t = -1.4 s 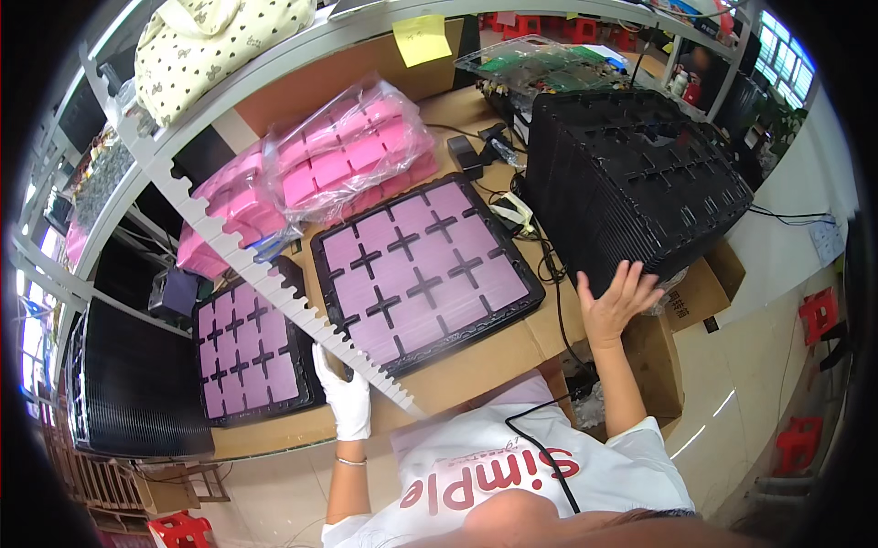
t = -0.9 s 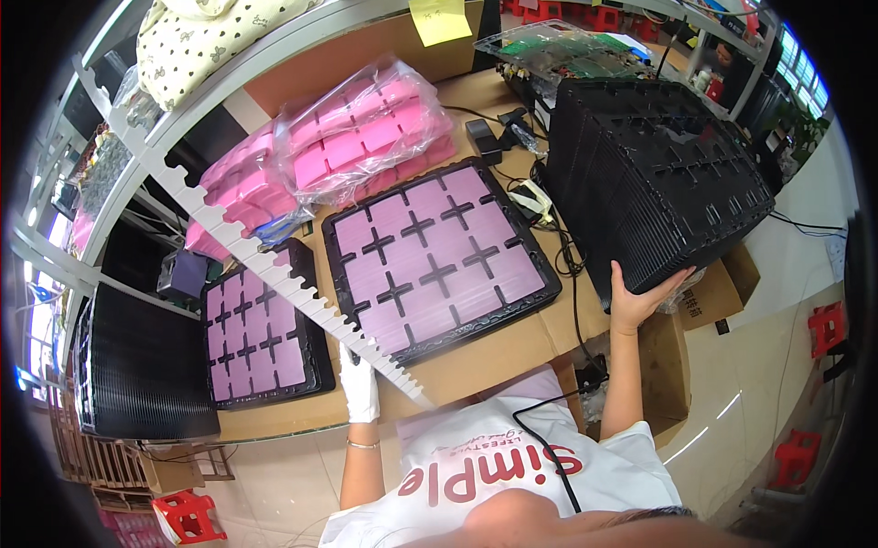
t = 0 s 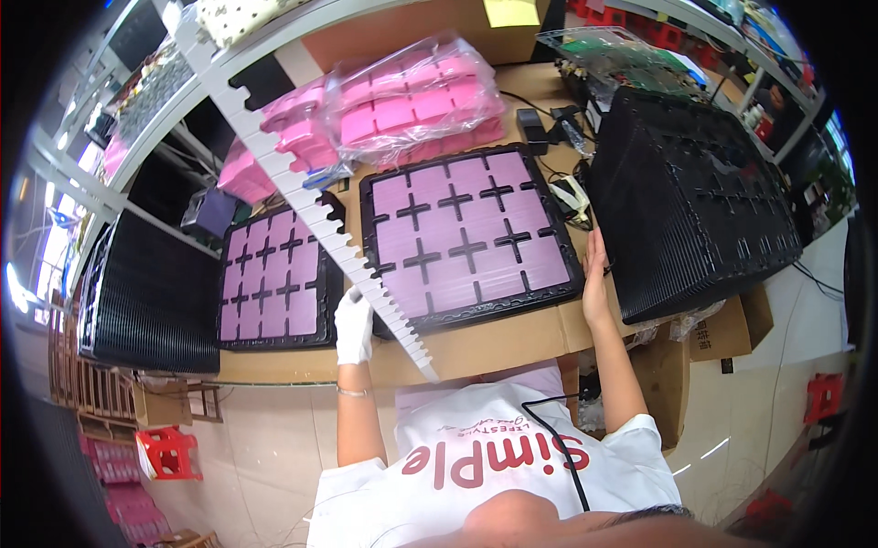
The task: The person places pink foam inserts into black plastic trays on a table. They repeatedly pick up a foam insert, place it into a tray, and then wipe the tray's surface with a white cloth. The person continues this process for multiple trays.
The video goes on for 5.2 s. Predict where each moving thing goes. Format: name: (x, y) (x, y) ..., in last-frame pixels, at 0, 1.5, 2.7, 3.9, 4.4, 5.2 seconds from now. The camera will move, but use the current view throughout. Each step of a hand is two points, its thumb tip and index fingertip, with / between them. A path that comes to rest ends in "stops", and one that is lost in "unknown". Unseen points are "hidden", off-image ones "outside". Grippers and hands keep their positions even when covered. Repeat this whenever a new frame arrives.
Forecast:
black tray with pink foam lining: (464, 236) (279, 282) stops
long white notched strip of adhesive tabs: (305, 205) (305, 205) (270, 222) (267, 196) (269, 196) (286, 184)
left hand: (377, 289)/(375, 284) (326, 288)/(305, 258) (402, 306)/(407, 306) (389, 298)/(391, 291) (385, 294)/(387, 287) (418, 265)/(418, 263)
right hand: (603, 264)/(600, 233) (598, 251)/(584, 220) (432, 331)/(432, 326) (393, 196)/(394, 194) (388, 200)/(390, 199) (442, 285)/(445, 279)

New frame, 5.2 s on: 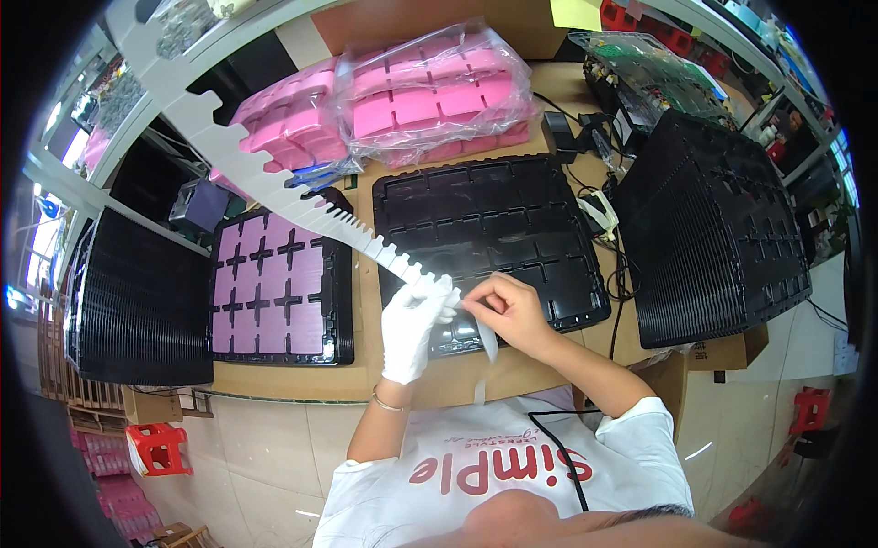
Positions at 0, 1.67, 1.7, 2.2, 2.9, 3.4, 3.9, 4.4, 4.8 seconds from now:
long white notched strip of adhesive tabs: (309, 212) (283, 232) (283, 232) (309, 229) (288, 261) (316, 254) (317, 252) (346, 236) (362, 229)
left hand: (443, 286)/(442, 282) (433, 288)/(433, 289) (433, 288)/(434, 288) (429, 312)/(431, 309) (370, 342)/(371, 338) (371, 344)/(371, 339) (372, 344)/(372, 338) (446, 326)/(445, 320) (486, 324)/(483, 318)
right hand: (468, 308)/(472, 302) (535, 177)/(538, 176) (537, 175)/(539, 175) (455, 311)/(455, 310) (419, 328)/(423, 323) (422, 322)/(427, 314) (426, 332)/(433, 328) (462, 336)/(464, 332) (504, 344)/(506, 340)

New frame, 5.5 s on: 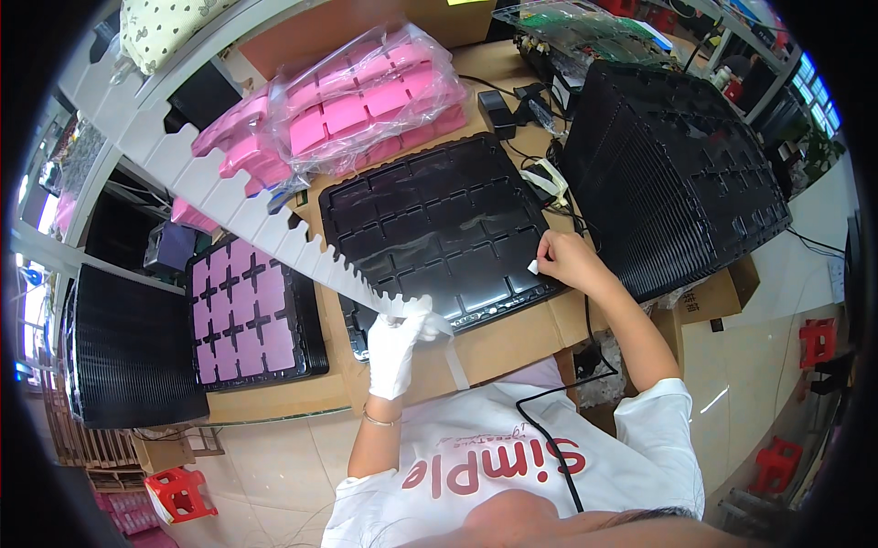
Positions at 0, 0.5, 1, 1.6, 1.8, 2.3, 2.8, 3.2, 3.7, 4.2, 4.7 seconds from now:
long white notched strip of adhesive tabs: (281, 240) (264, 225) (248, 257) (264, 240) (259, 239) (262, 234) (261, 239) (262, 239) (218, 325) (248, 239) (231, 241)
left hand: (426, 305)/(423, 305) (424, 307)/(425, 300) (408, 323)/(404, 316) (425, 323)/(418, 322) (422, 322)/(416, 321) (423, 324)/(416, 321) (422, 324)/(415, 323) (418, 328)/(412, 329) (449, 398)/(446, 393) (430, 403)/(426, 391) (336, 222)/(328, 230)
right hand: (538, 265)/(547, 260) (538, 264)/(545, 260) (618, 333)/(622, 332) (539, 269)/(546, 264) (542, 268)/(548, 264) (537, 267)/(546, 262) (537, 264)/(544, 258) (569, 292)/(574, 290) (660, 365)/(665, 363) (424, 177)/(421, 166) (392, 115)/(391, 107)

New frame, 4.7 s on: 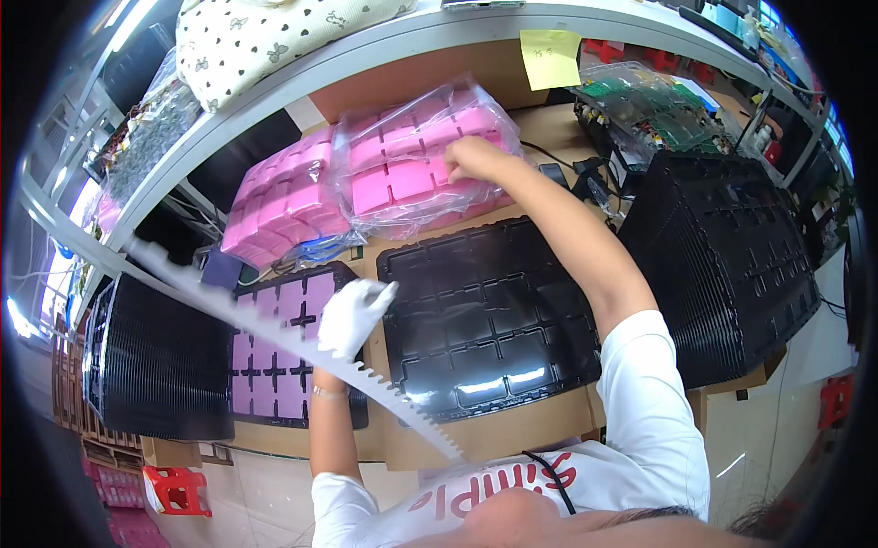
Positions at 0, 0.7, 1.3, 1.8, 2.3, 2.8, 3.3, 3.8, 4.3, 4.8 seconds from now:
black plastic tray: (491, 322) (491, 322) (491, 322) (491, 322) (491, 322) (491, 322) (491, 322) (491, 322) (489, 318) (460, 323)
pink foam insert: (418, 171) (413, 175) (411, 161) (451, 241) (483, 315) (484, 318) (484, 319) (484, 319) (488, 316) (459, 319)
left hand: (391, 293)/(382, 297) (452, 228)/(448, 223) (407, 225)/(424, 213) (371, 287)/(374, 297) (414, 380)/(406, 384) (396, 363)/(382, 377) (419, 284)/(398, 267) (430, 375)/(436, 361) (400, 399)/(390, 383) (363, 368)/(346, 349)
right hand: (450, 182)/(450, 173) (452, 186)/(450, 174) (462, 120)/(472, 108) (551, 243)/(548, 240) (581, 336)/(589, 315) (593, 329)/(601, 319) (530, 249)/(532, 229) (561, 338)/(552, 324) (596, 355)/(599, 320) (599, 352)/(608, 308)

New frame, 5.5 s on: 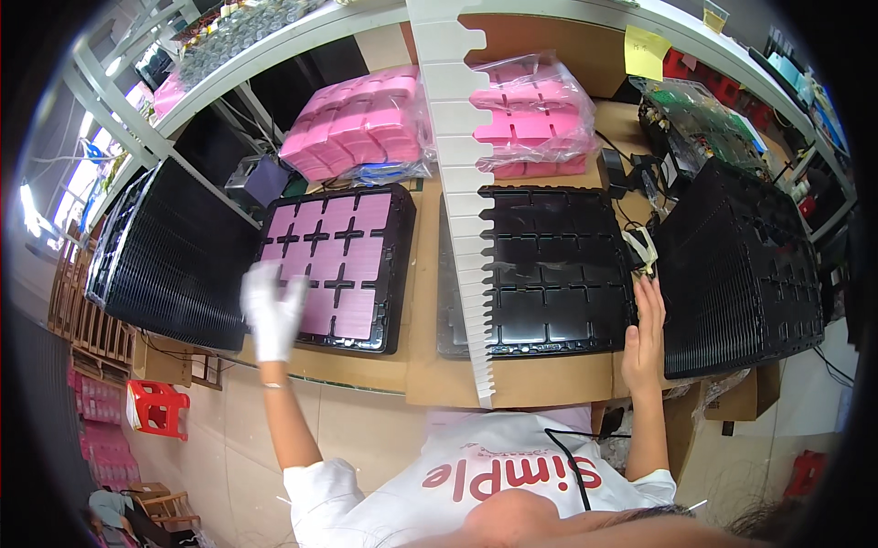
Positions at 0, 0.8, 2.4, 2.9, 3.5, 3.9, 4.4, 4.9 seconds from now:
long white notched strip of adhesive tabs: (464, 199) (414, 225) (377, 211) (379, 212) (377, 212) (390, 201) (373, 192) (362, 196)
left hand: (300, 297)/(278, 273) (469, 333)/(459, 317) (455, 314)/(450, 303) (454, 313)/(449, 304) (466, 305)/(464, 298) (492, 302)/(493, 299) (485, 298)/(483, 294) (483, 304)/(477, 296)
right hand: (629, 321)/(635, 282) (500, 372)/(498, 361) (465, 209)/(468, 205) (464, 211)/(467, 207) (485, 293)/(483, 297) (516, 329)/(520, 324) (586, 208)/(591, 206) (585, 207)/(592, 205)

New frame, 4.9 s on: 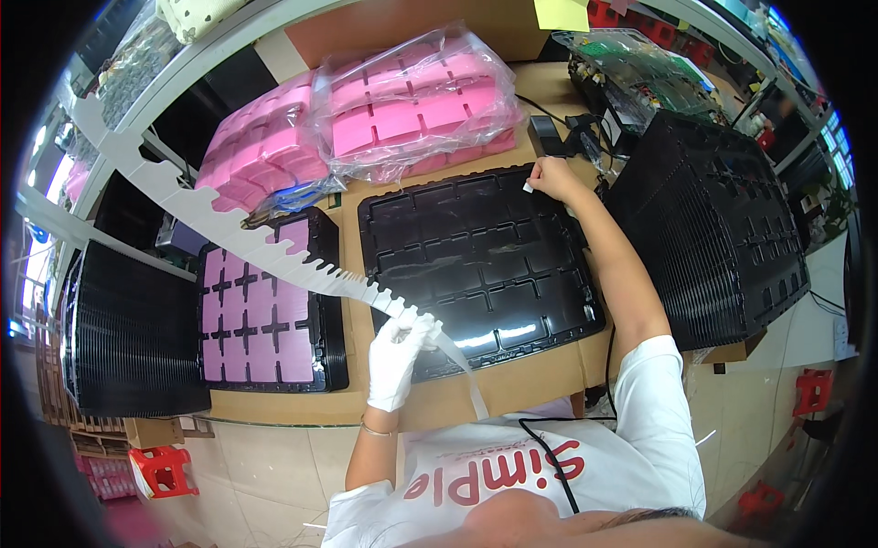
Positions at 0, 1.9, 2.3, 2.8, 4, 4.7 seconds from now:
long white notched strip of adhesive tabs: (261, 251) (296, 277) (299, 273) (293, 276) (309, 257) (317, 245)
left hand: (426, 321)/(420, 310) (372, 372)/(371, 365) (370, 371)/(370, 368) (373, 367)/(375, 364) (470, 333)/(462, 330) (467, 336)/(450, 343)
right hand: (528, 184)/(535, 181) (415, 343)/(418, 334) (416, 340)/(419, 332) (434, 345)/(437, 344) (571, 300)/(578, 298) (567, 313)/(575, 307)

